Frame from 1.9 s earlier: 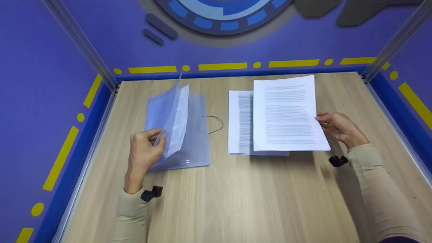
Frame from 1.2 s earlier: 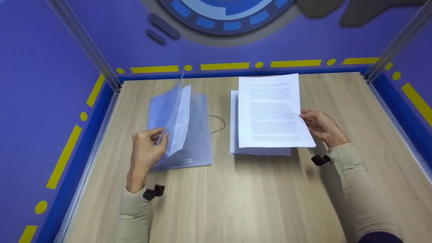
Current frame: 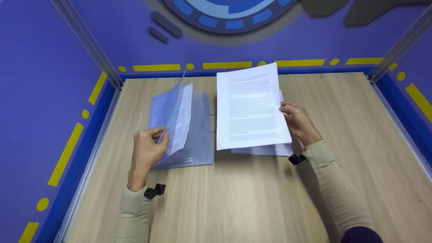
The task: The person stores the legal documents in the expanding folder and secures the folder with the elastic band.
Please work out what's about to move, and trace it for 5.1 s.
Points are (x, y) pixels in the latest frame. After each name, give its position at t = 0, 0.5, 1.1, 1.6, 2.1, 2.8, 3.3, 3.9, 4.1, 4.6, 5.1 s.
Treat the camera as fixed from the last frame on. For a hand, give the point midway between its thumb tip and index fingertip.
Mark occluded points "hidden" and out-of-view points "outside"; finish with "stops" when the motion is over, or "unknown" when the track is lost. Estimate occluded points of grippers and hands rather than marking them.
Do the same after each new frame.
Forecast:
white printed document: (250, 109) (237, 111) (225, 112) (215, 114) (210, 115) (203, 116) (201, 117) (198, 115) (196, 116) (193, 117) (189, 118)
right hand: (281, 110) (268, 112) (256, 114) (245, 114) (238, 115) (225, 114) (220, 114) (218, 112) (214, 112) (205, 114) (198, 116)

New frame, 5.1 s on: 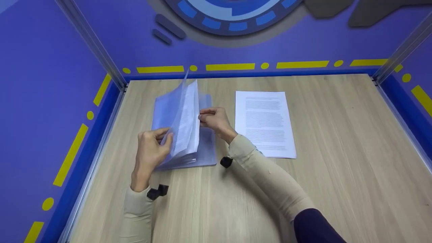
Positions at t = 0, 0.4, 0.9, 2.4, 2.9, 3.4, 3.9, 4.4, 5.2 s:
right hand: (201, 118) (200, 117) (205, 116) (271, 119) (285, 121) (286, 123) (287, 122) (291, 122) (293, 122)

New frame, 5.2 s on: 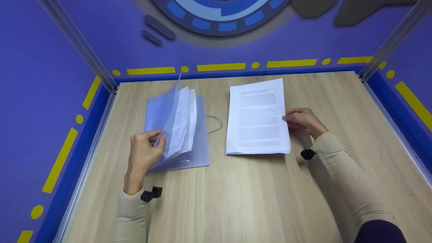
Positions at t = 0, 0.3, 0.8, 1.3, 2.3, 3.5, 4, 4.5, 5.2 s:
white printed document: (257, 118) (258, 116) (254, 113) (243, 112) (228, 115) (216, 115) (212, 117) (208, 119) (207, 123)
right hand: (284, 120) (285, 118) (281, 116) (271, 116) (256, 118) (244, 117) (240, 118) (235, 120) (228, 119)

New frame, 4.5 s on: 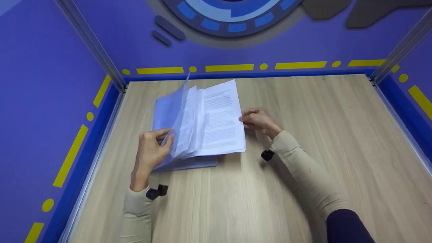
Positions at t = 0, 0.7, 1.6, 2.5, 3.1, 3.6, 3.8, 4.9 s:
white printed document: (215, 119) (214, 124) (208, 122) (204, 122) (202, 123) (203, 124) (204, 125) hidden
left hand: (176, 136) (176, 136) (176, 135) (177, 136) (177, 135) (179, 136) (181, 136) (197, 141)
right hand: (242, 121) (235, 120) (222, 122) (212, 124) (208, 126) (210, 127) (213, 126) (232, 122)

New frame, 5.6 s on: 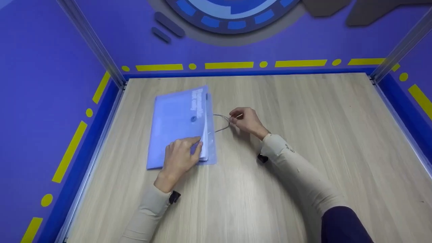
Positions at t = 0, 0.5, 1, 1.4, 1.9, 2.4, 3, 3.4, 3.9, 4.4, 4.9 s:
left hand: (204, 143) (211, 148) (205, 142) (204, 143) (204, 148) unknown
right hand: (233, 120) (233, 123) (233, 123) (233, 123) (230, 124) (220, 124) (210, 123) (204, 124) (200, 127) stops

